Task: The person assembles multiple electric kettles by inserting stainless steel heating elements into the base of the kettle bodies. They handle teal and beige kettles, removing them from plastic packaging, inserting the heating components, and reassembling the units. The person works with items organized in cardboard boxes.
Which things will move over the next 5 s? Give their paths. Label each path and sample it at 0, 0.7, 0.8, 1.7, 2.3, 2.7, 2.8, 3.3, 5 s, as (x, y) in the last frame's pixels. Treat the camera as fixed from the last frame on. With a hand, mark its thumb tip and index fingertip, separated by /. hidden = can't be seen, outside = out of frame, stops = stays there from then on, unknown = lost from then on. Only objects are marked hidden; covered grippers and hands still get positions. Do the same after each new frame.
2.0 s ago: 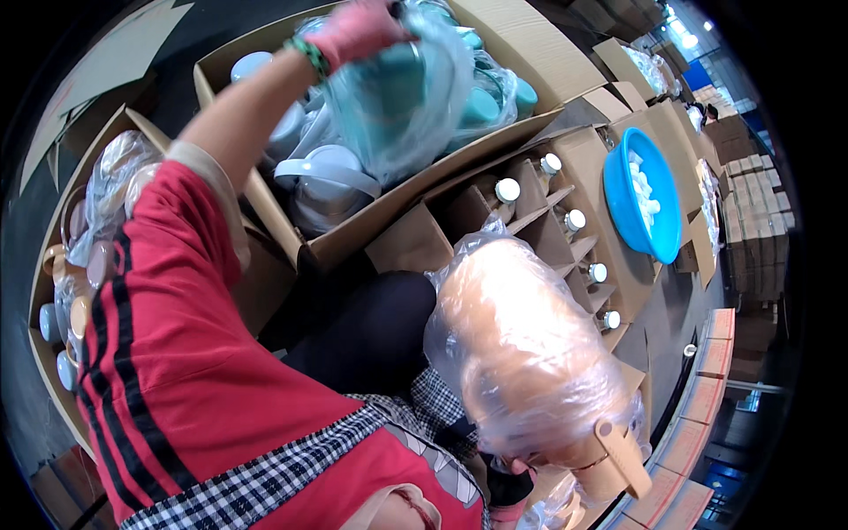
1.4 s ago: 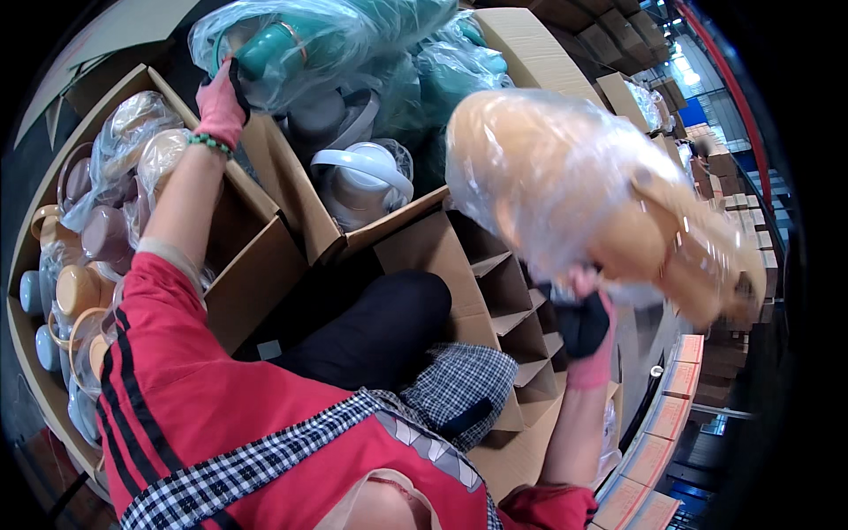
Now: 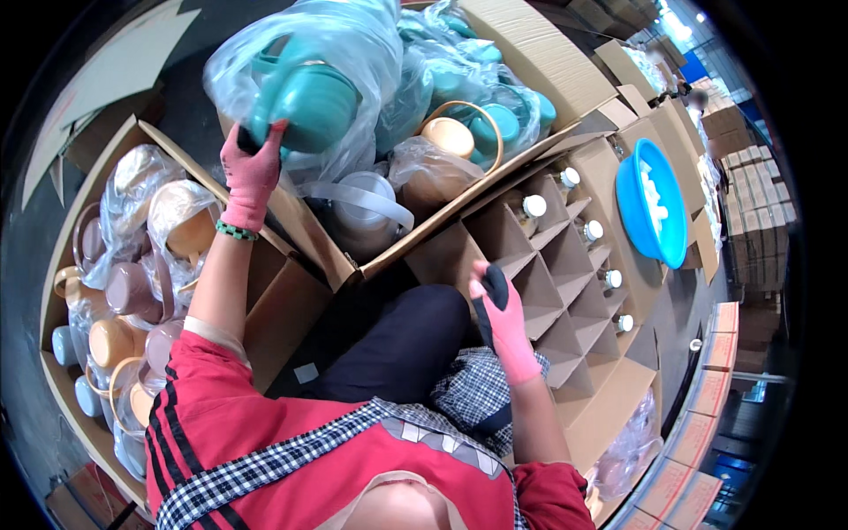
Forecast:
teal kettle body: (311, 90) (711, 361) (709, 384) (496, 368) (507, 378) (550, 407) (557, 417) (570, 414) (558, 415)
clear plastic bag: (325, 79) (690, 376) (675, 399) (446, 378) (464, 394) (513, 398) (528, 400) (544, 398) (531, 399)
right hand: (472, 284)/(478, 267) (674, 381)/(692, 328) (675, 406)/(689, 354) (558, 441)/(567, 402) (630, 485)/(693, 413) (609, 497)/(668, 414) (606, 492)/(662, 430) (628, 461)/(662, 411) (523, 462)/(513, 440)

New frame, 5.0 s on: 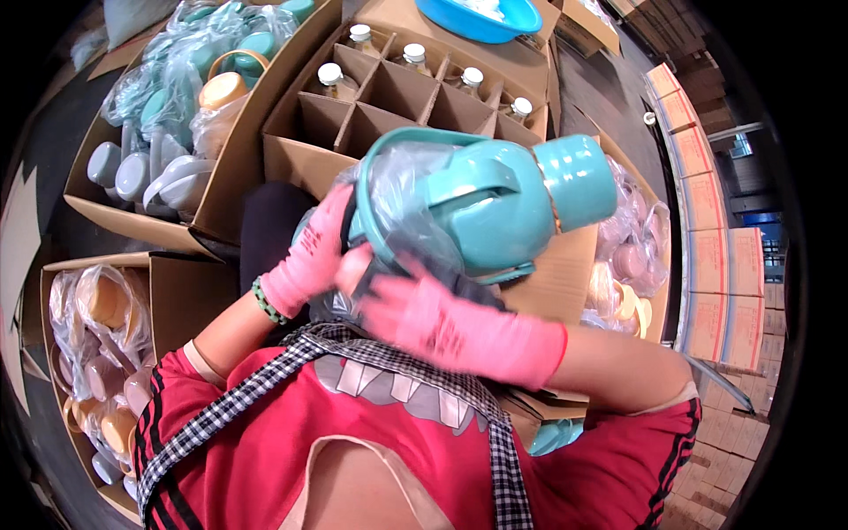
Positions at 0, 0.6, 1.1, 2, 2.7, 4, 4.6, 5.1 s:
teal kettle body: (444, 215) (419, 233) (392, 65) (436, 174) (381, 208) (381, 221) (377, 203) (377, 203)
round teal base cap: hidden hidden hidden (483, 84) (402, 128) (406, 142) (375, 22) (301, 57)
clear plastic bag: (391, 219) (363, 243) (346, 251) (334, 251) (337, 286) stops
left hand: (371, 251)/(360, 189) (319, 277)/(320, 241) (358, 319)/(351, 293) (356, 288)/(332, 247) (377, 123)/(372, 110) (374, 120)/(355, 98) (368, 85)/(350, 44) (315, 89)/(301, 84)
right hand: (428, 289)/(391, 271) (472, 220)/(454, 188) (447, 147)/(460, 142) (417, 294)/(425, 281) (466, 112)/(439, 112) (476, 127)/(448, 124) (437, 40)/outside (336, 43)/(335, 92)

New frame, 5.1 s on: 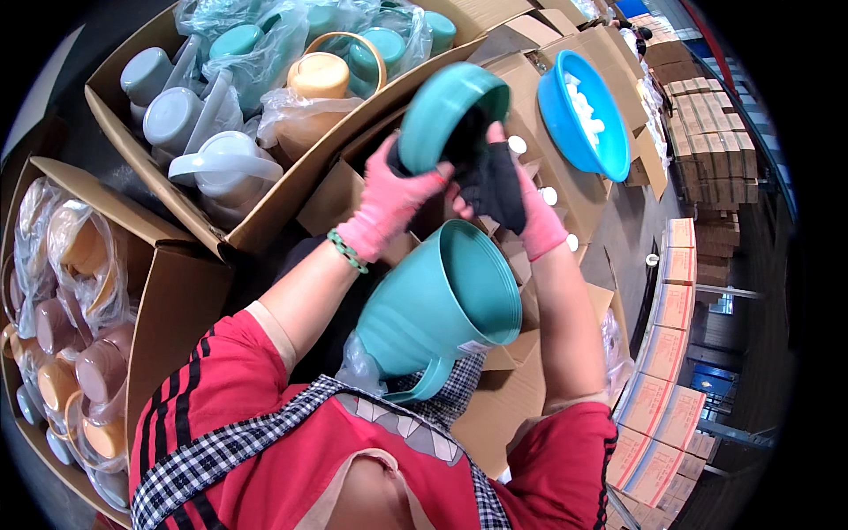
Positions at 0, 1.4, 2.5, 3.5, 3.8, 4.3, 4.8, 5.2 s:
teal kettle body: (435, 305) (435, 305) (426, 308) (417, 299) (414, 299) (409, 304) (411, 296) (401, 292)
round teal base cap: (453, 117) (337, 142) (359, 202) (490, 251) (487, 252) (487, 255) (477, 248) (459, 241)
shiny silver inner liner: hidden (546, 130) (450, 248) hidden hidden hidden hidden hidden
left hand: (449, 169)/(430, 141) (381, 125)/(430, 127) (435, 197)/(456, 182) (473, 266)/(480, 174) (470, 285)/(483, 211) (481, 309)/(494, 247) (457, 196)/(467, 205) (447, 173)/(450, 188)
right hand: (492, 125)/(450, 167) (637, 242)/(623, 242) (484, 302)/(484, 248) (539, 276)/(526, 239) (531, 280)/(512, 242) (531, 260)/(505, 234) (517, 290)/(514, 264) (538, 274)/(509, 252)

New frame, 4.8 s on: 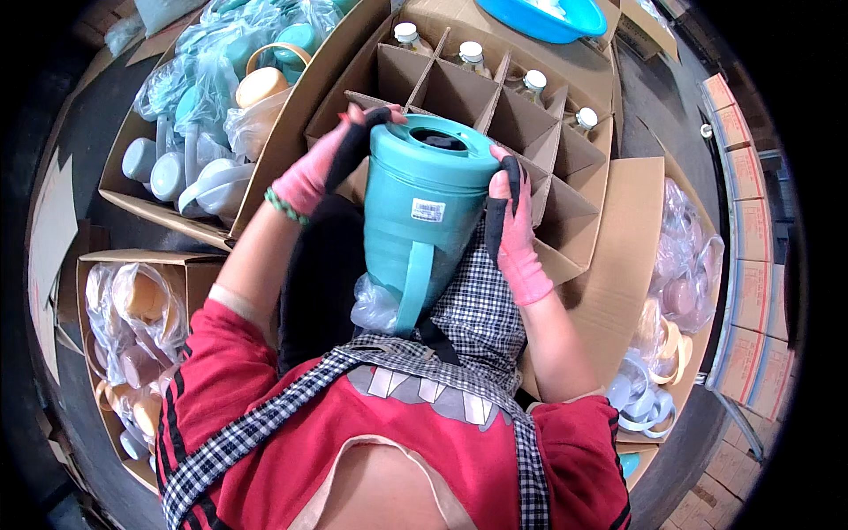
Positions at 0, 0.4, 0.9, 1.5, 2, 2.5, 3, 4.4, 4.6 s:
teal kettle body: (421, 228) (415, 230) (433, 238) (428, 240) (425, 244) (410, 240) (421, 256) (430, 260) (431, 259)
round teal base cap: (435, 147) (429, 152) (457, 163) (446, 171) (447, 171) (428, 170) (452, 186) (482, 208) (479, 209)
left hand: (366, 109)/(408, 116) (382, 100)/(402, 113) (413, 125)/(413, 116) (388, 121)/(395, 118) (404, 139)/(406, 123) (377, 130)/(385, 125) (452, 195)/(432, 192) (437, 137)/(453, 160) (437, 139)/(453, 159)
right hand: (503, 170)/(498, 150) (517, 144)/(487, 141) (523, 127)/(487, 132) (529, 140)/(496, 146) (515, 133)/(481, 141) (498, 158)/(480, 157) (501, 139)/(474, 146) (518, 189)/(503, 193) (508, 200)/(483, 200)

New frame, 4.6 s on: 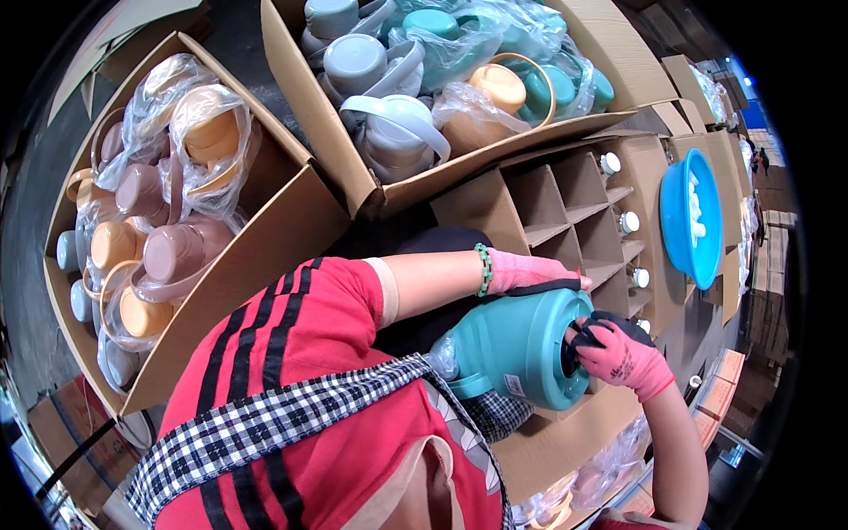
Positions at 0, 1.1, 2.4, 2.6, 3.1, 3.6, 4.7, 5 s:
teal kettle body: (504, 348) (498, 349) (534, 423) (534, 423) (534, 423) (534, 423) (602, 386) (583, 375)
round teal base cap: (563, 348) (548, 326) hidden hidden hidden (587, 286) (705, 258) (663, 254)
clear plastic bag: (443, 355) (443, 355) (659, 355) (667, 363) (665, 328) (607, 267) (623, 359) (594, 350)
left hand: (585, 283)/(580, 304) (532, 270)/(529, 288) (552, 376)/(578, 397) (512, 420)/(544, 433) (725, 239)/(717, 213) (550, 240)/(552, 215) (618, 239)/(618, 260) (515, 403)/(537, 325)
right hand: (586, 363)/(575, 350) (466, 378)/(453, 370) (658, 428)/(657, 377) (673, 380)/(674, 352) (577, 419)/(578, 401) (593, 357)/(606, 342) (625, 441)/(624, 411) (560, 447)/(589, 433)

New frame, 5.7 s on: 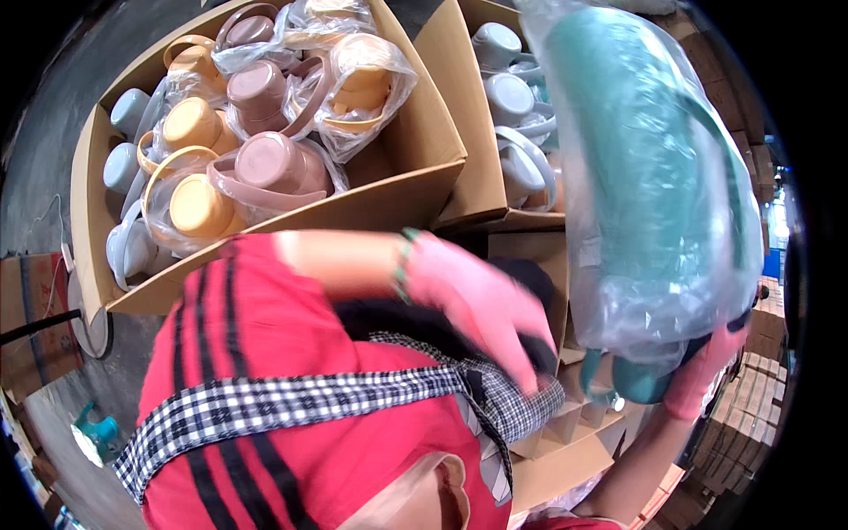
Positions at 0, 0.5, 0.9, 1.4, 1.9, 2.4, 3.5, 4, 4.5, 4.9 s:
teal kettle body: (645, 205) (422, 129) (397, 106) (392, 112) (383, 129) (384, 132) (369, 145) stops
round teal base cap: (603, 46) (323, 124) hidden hidden hidden hidden hidden hidden hidden hidden
clear plastic bag: (649, 192) (444, 133) (353, 116) (344, 134) (351, 175) (354, 178) (345, 163) stops
left hand: (523, 366)/(537, 354) (338, 80)/(342, 59) (326, 69)/(333, 50) (339, 91)/(351, 84) (306, 103)/(325, 110) (311, 105)/(327, 115) (321, 105)/(326, 79) (263, 96)/(242, 72) (355, 84)/(343, 92) (333, 92)/(337, 65)
right hand: (719, 290)/(729, 273) (574, 124)/(580, 64) (401, 97)/(394, 82) (322, 181)/(310, 154) (456, 143)/(454, 153) (457, 147)/(457, 153) (383, 184)/(400, 167) (525, 307)/(524, 293) (515, 320)/(515, 306) (512, 327)/(512, 313)

